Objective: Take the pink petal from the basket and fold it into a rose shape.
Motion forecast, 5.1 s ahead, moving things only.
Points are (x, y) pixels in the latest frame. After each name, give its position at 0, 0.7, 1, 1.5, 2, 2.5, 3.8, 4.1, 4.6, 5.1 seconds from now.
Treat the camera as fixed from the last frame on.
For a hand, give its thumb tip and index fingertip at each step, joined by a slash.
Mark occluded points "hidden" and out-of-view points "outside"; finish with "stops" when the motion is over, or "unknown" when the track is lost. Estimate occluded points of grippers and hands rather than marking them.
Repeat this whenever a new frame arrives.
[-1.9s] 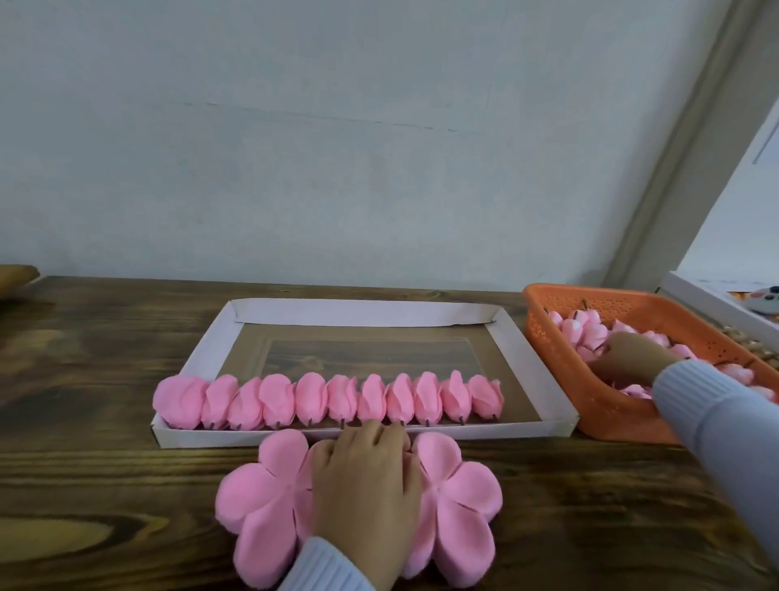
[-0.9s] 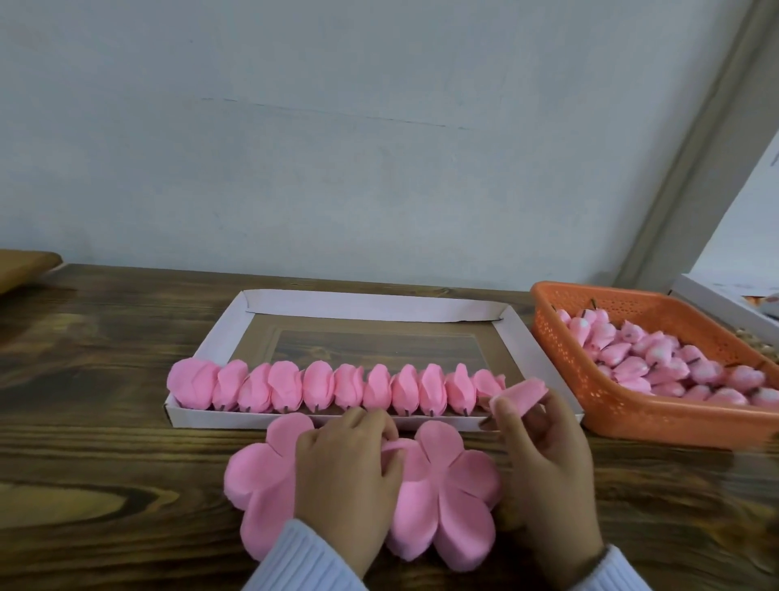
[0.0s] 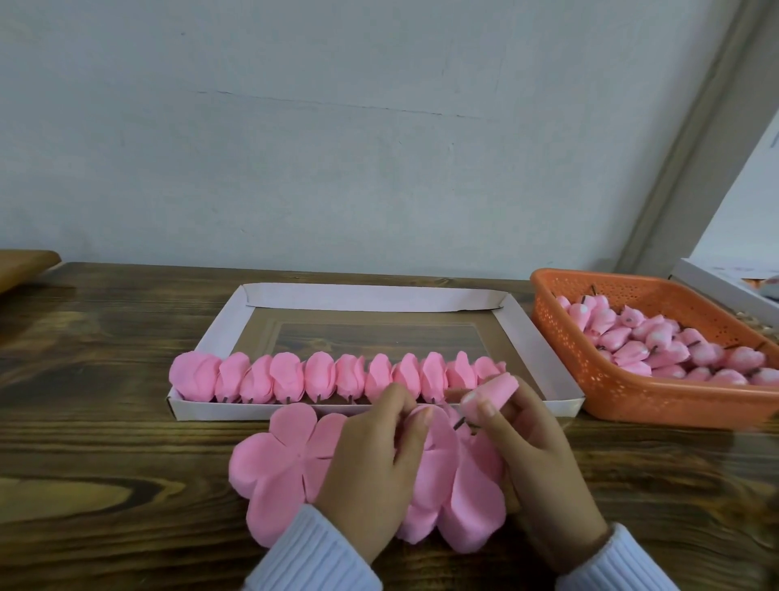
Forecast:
pink flower bud core with stem: (489, 396) (501, 394) (491, 402) (478, 415) (464, 413) (447, 425) (421, 419) (438, 437) (419, 420) (430, 421)
pink five-lobed petal sheet: (448, 461) (455, 443) (461, 453) (432, 419) (436, 424) (448, 439) (451, 440) (458, 447) (454, 439) (447, 440)
left hand: (425, 408)/(415, 437) (470, 458)/(461, 425) (454, 432)/(472, 418) (422, 407)/(469, 411) (437, 410)/(472, 412) (464, 463)/(484, 401) (449, 427)/(480, 416) (470, 430)/(491, 409) (455, 417)/(477, 408) (471, 441)/(480, 400)
right hand: (469, 400)/(460, 393) (473, 403)/(478, 386) (458, 411)/(464, 386) (453, 427)/(465, 396) (443, 431)/(455, 395) (439, 428)/(424, 411) (488, 417)/(487, 380) (468, 420)/(481, 396) (446, 431)/(451, 401) (442, 440)/(430, 411)

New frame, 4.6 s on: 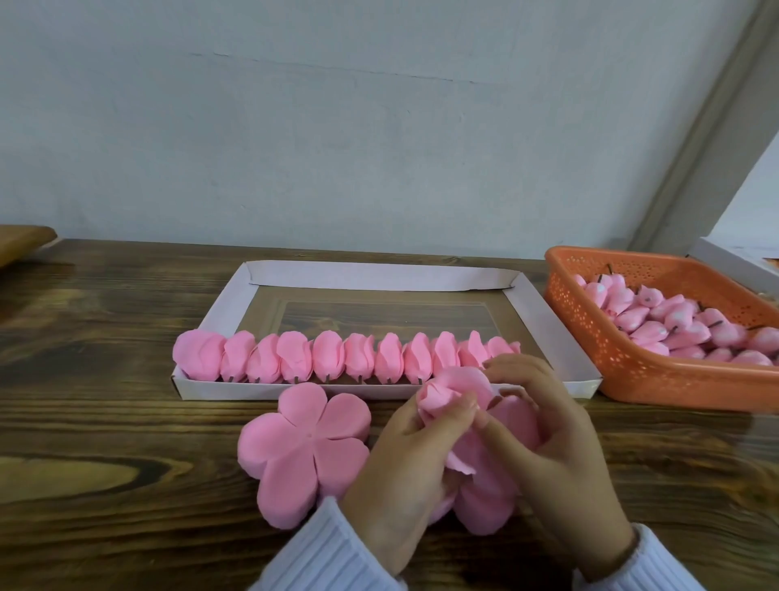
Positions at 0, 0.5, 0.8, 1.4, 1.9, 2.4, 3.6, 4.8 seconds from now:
pink flower bud core with stem: (436, 401) (449, 402) (433, 409) (408, 393) (441, 418) (399, 400) (402, 393) (446, 384)
pink five-lobed petal sheet: (472, 420) (466, 422) (461, 433) (445, 409) (472, 430) (421, 418) (436, 417) (458, 400)
left hand: (475, 398)/(496, 389) (495, 423)/(500, 381) (495, 394)/(516, 409) (448, 363)/(467, 401) (482, 406)/(506, 402) (412, 358)/(449, 376) (458, 379)/(463, 398) (492, 425)/(494, 383)
right hand: (465, 412)/(471, 381) (461, 422)/(450, 392) (454, 428)/(442, 404) (481, 397)/(476, 406) (494, 397)/(499, 392) (445, 429)/(445, 426) (488, 413)/(477, 370) (460, 418)/(455, 388)

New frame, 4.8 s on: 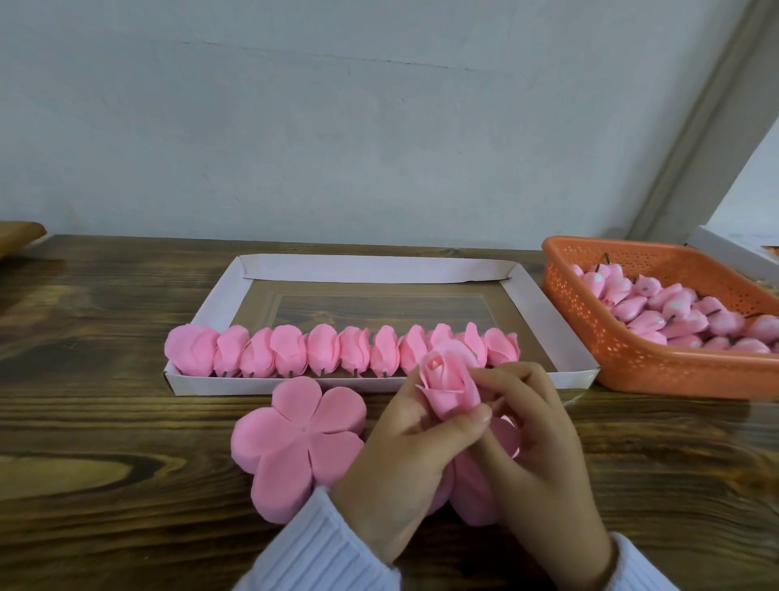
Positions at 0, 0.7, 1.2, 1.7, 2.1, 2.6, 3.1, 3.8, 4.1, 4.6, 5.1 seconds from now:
pink flower bud core with stem: (441, 375) (377, 377) (402, 385) (452, 394) (457, 419) (412, 388) (416, 407) (417, 405) (429, 396) (316, 368) (259, 354)
pink five-lobed petal sheet: (453, 391) (419, 398) (430, 395) (460, 404) (467, 421) (426, 392) (437, 402) (428, 407) (438, 396) (323, 371) (257, 354)
left hand: (487, 417)/(490, 374) (423, 357)/(438, 368) (445, 370)/(455, 385) (543, 461)/(497, 390) (484, 432)/(493, 418) (484, 393)/(462, 371) (503, 408)/(498, 409) (499, 403)/(503, 412) (515, 391)/(524, 398) (333, 283)/(372, 328) (228, 300)/(240, 340)
right hand: (455, 410)/(449, 380) (452, 419)/(454, 398) (457, 409)/(465, 404) (531, 383)/(515, 376) (478, 414)/(444, 381) (472, 404)/(452, 385) (455, 410)/(407, 410) (458, 418)/(406, 397) (452, 399)/(409, 403) (367, 356)/(346, 365) (337, 388)/(348, 386)

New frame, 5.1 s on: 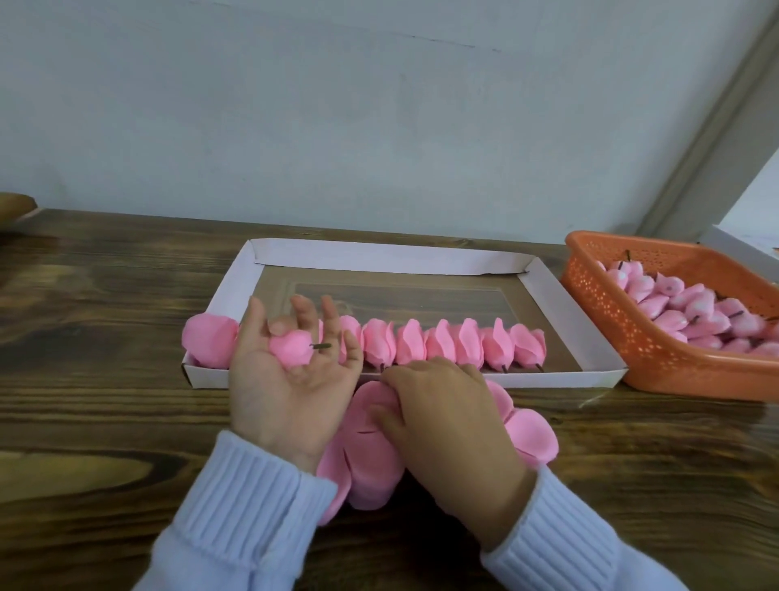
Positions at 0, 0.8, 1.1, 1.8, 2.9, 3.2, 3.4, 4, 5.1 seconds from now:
pink flower bud core with stem: (293, 349) (300, 353) (302, 355) (300, 353) (301, 345) (314, 347) (323, 348) (392, 382) (396, 380)
pink five-lobed petal sheet: (291, 349) (298, 353) (299, 355) (297, 353) (300, 345) (312, 347) (322, 348) (403, 382) (403, 378)
pink five-lobed petal sheet: (349, 431) (349, 431) (349, 431) (348, 433) (396, 384) (458, 334) (496, 328) (459, 393) (456, 400)
left hand: (259, 290)/(275, 334) (269, 294)/(290, 335) (272, 294)/(293, 333) (269, 292)/(293, 327) (264, 286)/(289, 325) (279, 288)/(307, 329) (285, 288)/(315, 335) (403, 327)/(420, 295) (434, 341)/(373, 257)
right hand: (372, 385)/(378, 382) (379, 385)/(373, 375) (379, 381)/(371, 370) (391, 399)/(378, 377) (439, 337)/(428, 349) (497, 313)/(468, 307) (517, 306)/(492, 302) (434, 376)/(442, 384) (419, 405)/(429, 336)

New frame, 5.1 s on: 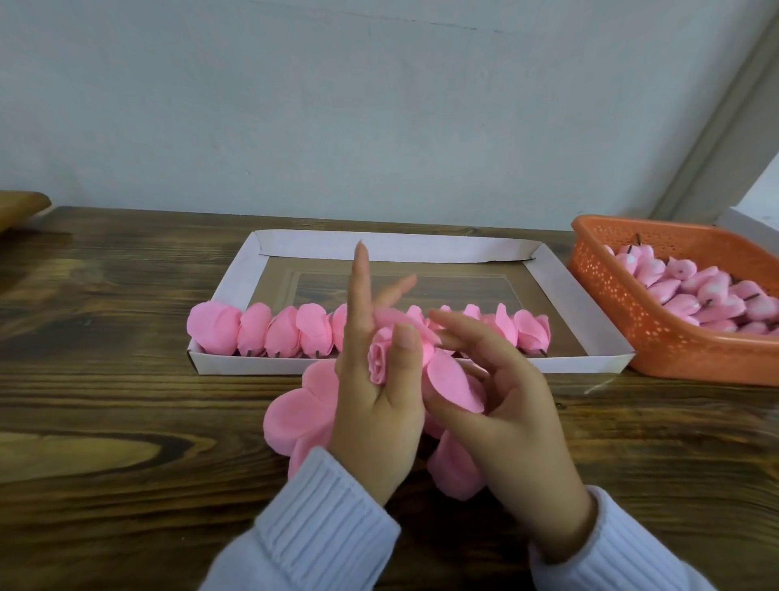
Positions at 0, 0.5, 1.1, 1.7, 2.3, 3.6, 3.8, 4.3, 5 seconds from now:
pink flower bud core with stem: (387, 358) (412, 345) (393, 349) (409, 358) (425, 371) (413, 365) (393, 356) (399, 361) (406, 368)
pink five-lobed petal sheet: (394, 356) (417, 351) (401, 348) (417, 357) (432, 366) (419, 361) (400, 353) (391, 352) (415, 368)
pink five-lobed petal sheet: (441, 372) (450, 389) (449, 379) (464, 381) (474, 378) (462, 385) (449, 379) (443, 372) (457, 388)
left hand: (422, 317)/(365, 237) (477, 365)/(411, 264) (439, 328)/(471, 322) (463, 332)/(485, 326) (489, 349)/(502, 371) (463, 335)/(498, 355) (447, 327)/(479, 351) (443, 308)/(473, 335) (489, 362)/(500, 335)
right hand: (414, 386)/(424, 317) (428, 366)/(418, 329) (442, 353)/(424, 326) (473, 339)/(471, 355) (474, 342)/(476, 350) (467, 350)/(478, 327) (463, 359)/(488, 301) (436, 391)/(454, 338) (441, 378)/(421, 342)

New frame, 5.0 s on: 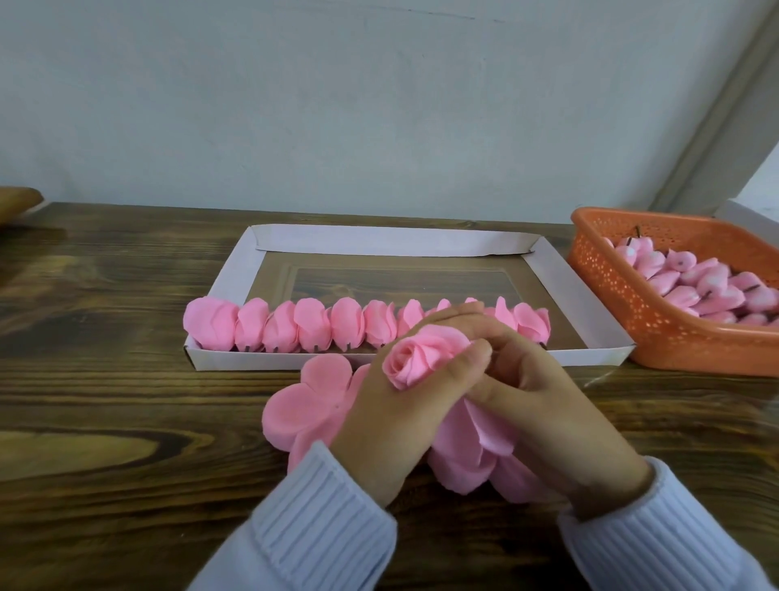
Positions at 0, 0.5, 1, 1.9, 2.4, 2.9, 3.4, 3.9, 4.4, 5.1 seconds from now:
pink flower bud core with stem: (407, 361) (380, 345) (389, 349) (427, 369) (426, 368) (379, 349) (406, 348) (408, 359) (371, 339) (424, 364)
pink five-lobed petal sheet: (415, 361) (388, 343) (397, 346) (433, 369) (434, 367) (387, 345) (417, 350) (419, 363) (380, 336) (431, 366)
pink five-lobed petal sheet: (458, 380) (443, 371) (448, 364) (472, 362) (473, 363) (439, 371) (454, 371) (453, 381) (425, 370) (470, 359)
left hand: (490, 354)/(501, 327) (447, 323)/(457, 311) (458, 326)/(470, 300) (486, 357)/(500, 336) (488, 350)/(509, 358) (452, 316)/(460, 336) (486, 357)/(490, 329) (507, 386)/(500, 371) (438, 315)/(455, 313) (494, 358)/(510, 356)
right hand: (442, 371)/(421, 334) (470, 358)/(444, 333) (461, 345)/(462, 357) (471, 341)/(482, 355) (465, 347)/(468, 334) (444, 373)/(460, 313) (450, 374)/(425, 335) (447, 380)/(423, 358) (438, 371)/(437, 362) (471, 343)/(489, 341)

